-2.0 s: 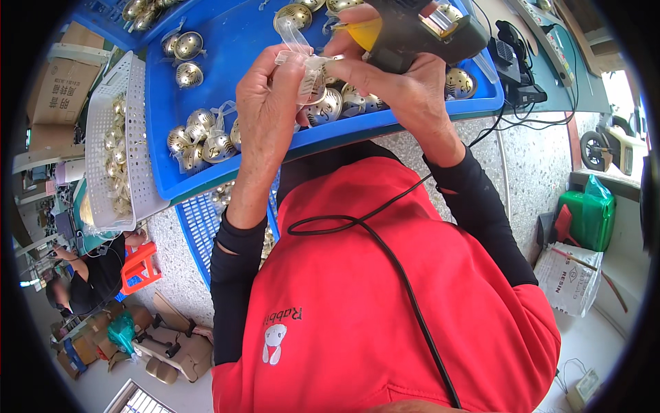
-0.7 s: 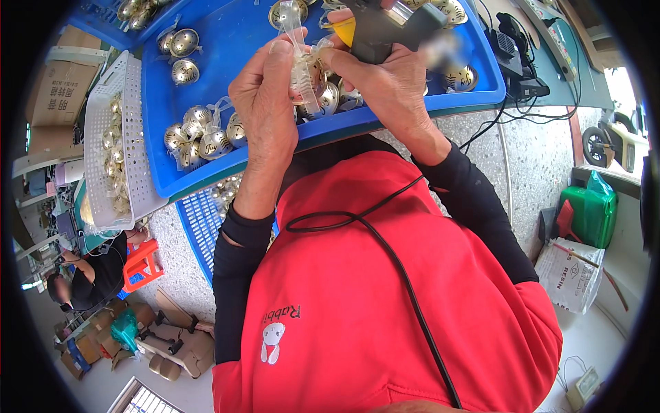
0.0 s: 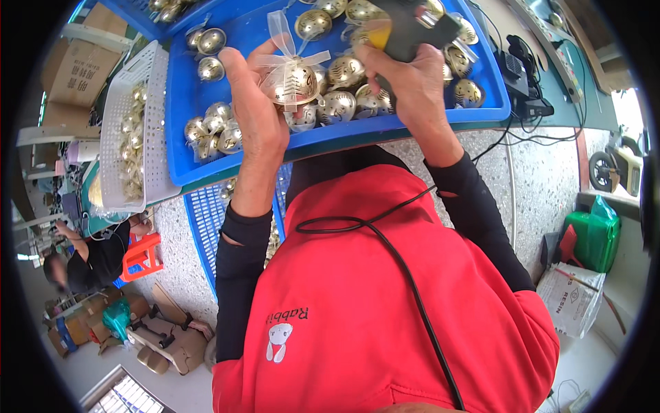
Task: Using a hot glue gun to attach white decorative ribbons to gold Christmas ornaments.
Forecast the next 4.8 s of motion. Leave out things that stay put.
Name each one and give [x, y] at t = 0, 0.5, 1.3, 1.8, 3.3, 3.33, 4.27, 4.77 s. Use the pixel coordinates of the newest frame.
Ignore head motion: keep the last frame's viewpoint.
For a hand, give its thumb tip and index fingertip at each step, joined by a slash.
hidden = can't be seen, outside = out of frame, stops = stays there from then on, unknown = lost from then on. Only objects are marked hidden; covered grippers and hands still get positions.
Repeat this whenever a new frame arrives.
black hot glue gun: [410, 26] [424, 24] [418, 37] [396, 23] [388, 38] [387, 38] [403, 58] [403, 57]
gold bell ornament: [318, 80] [318, 80] [316, 78] [315, 49] [334, 90] [338, 90] [303, 77] [297, 78]
left hand: [227, 54]/[285, 43] [92, 137]/[98, 141] [324, 88]/[303, 68] [333, 73]/[314, 28] [338, 73]/[338, 59] [336, 70]/[335, 54] [300, 78]/[303, 28] [299, 77]/[301, 27]
right hand: [362, 50]/[366, 33] [382, 49]/[384, 31] [372, 52]/[375, 36] [338, 49]/[344, 19] outside outside [400, 95]/[390, 87] [400, 96]/[396, 94]

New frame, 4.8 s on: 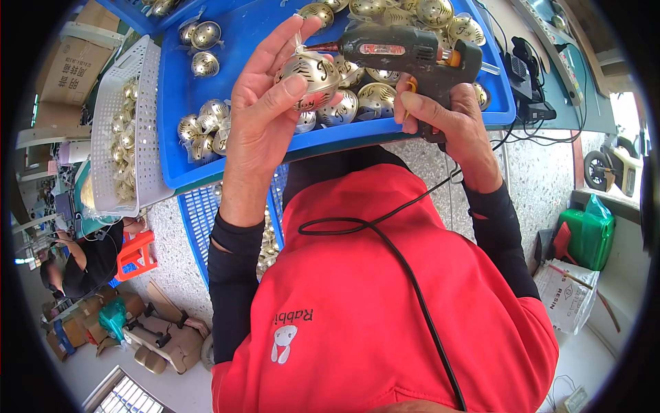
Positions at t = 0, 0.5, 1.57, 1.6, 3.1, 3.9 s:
black hot glue gun: [412, 57] [414, 55] [502, 60] [501, 60] [450, 34] [396, 36]
gold bell ornament: [308, 81] [306, 78] [321, 35] [322, 37] [314, 77] [320, 93]
white ribbon bow: hidden hidden hidden hidden [371, 81] [332, 65]
left hand: [303, 75]/[304, 20] [303, 71]/[296, 17] [329, 24]/[333, 31] [331, 26]/[334, 33] [292, 58]/[317, 52] [304, 60]/[335, 56]
right hand: [408, 98]/[402, 94] [405, 97]/[401, 93] [471, 56]/[457, 47] [470, 56]/[458, 47] [384, 62]/[379, 27] [344, 65]/[345, 38]

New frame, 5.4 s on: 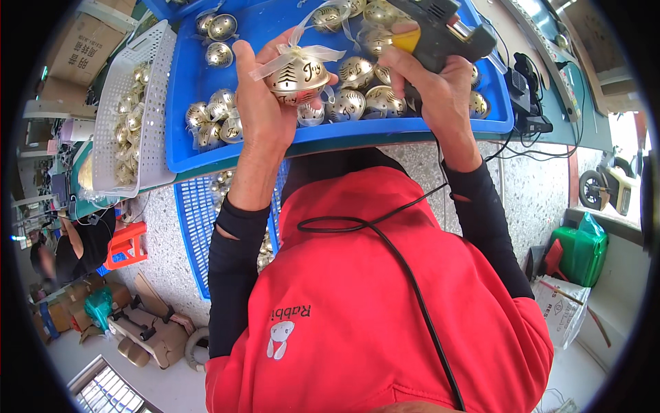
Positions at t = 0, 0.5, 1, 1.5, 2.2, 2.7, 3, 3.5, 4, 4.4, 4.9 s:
black hot glue gun: [438, 33] [413, 30] [367, 45] [362, 51] [382, 47] [413, 33] [424, 38] [426, 50] [397, 46] [383, 39] [389, 46]
gold bell ornament: [297, 77] [260, 71] [273, 72] [274, 71] [250, 74] hidden hidden hidden hidden hidden hidden
gold bell ornament: [309, 113] [309, 113] [309, 113] [309, 113] [309, 113] [309, 113] [309, 113] [312, 110] [301, 63] [303, 74] [329, 94]
white ribbon bow: [295, 53] [257, 49] [258, 49] [258, 49] [243, 51] hidden hidden hidden hidden hidden hidden
left hand: [234, 41]/[301, 34] [188, 54]/[264, 36] [212, 44]/[264, 33] [202, 51]/[254, 32] [211, 54]/[245, 40] [115, 129]/[98, 142] [121, 111]/[89, 126] [313, 124]/[302, 90] [321, 79]/[303, 46] [323, 61]/[316, 54] [317, 57]/[339, 64]
right hand: [388, 52]/[389, 31] [378, 77]/[375, 54] [352, 93]/[348, 79] [347, 99]/[343, 82] [373, 97]/[365, 79] [397, 75]/[388, 58] [399, 74]/[390, 57] [393, 79]/[382, 63] [344, 71]/[350, 39] [344, 35]/[347, 14] [358, 16]/outside

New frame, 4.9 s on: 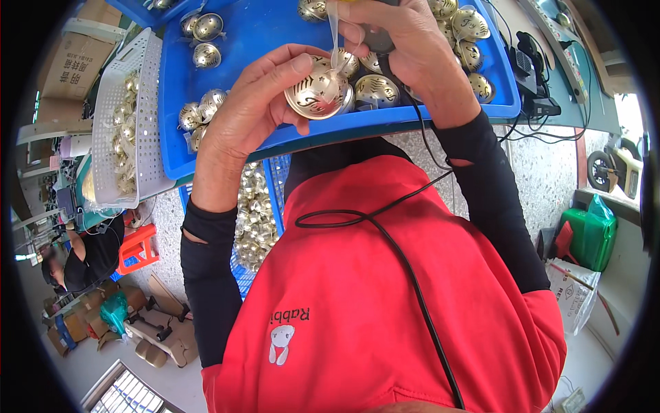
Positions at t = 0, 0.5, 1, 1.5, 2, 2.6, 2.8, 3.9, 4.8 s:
black hot glue gun: [377, 31] [375, 31] [373, 23] [368, 25] [413, 45] [418, 44] [418, 46] [517, 40] outside
gold bell ornament: [317, 88] [323, 90] [324, 90] [335, 90] [310, 79] [299, 72] [300, 68] outside outside
left hand: [301, 50]/[328, 54] [323, 63]/[338, 61] [328, 69]/[308, 41] [327, 76]/[322, 34] [321, 78]/[292, 19] [327, 78]/[286, 14] [329, 75]/[287, 12] outside outside
right hand: [339, 1]/outside outside outside outside [416, 84]/[400, 70] [413, 85]/[407, 81] [410, 83]/[407, 80] [495, 59]/[489, 46] outside

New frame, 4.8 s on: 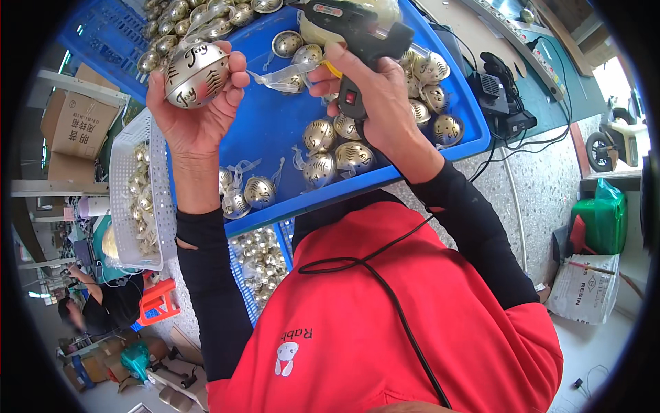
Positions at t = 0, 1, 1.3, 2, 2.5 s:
black hot glue gun: [361, 39] [322, 71] [310, 76] [320, 83] [317, 96]
gold bell ornament: [197, 75] [268, 142] [281, 151] stops
white ribbon bow: [287, 75] [272, 133] [279, 129] [276, 131] [274, 133]
left hand: [139, 78]/[226, 40] [233, 125]/[271, 108] [267, 131]/[287, 118] [250, 117]/[291, 121] [256, 120]/[285, 120]
right hand: [333, 50]/[327, 51] [274, 105]/[276, 67] [274, 111]/[280, 76] [280, 118]/[291, 94] [280, 132]/[289, 106]

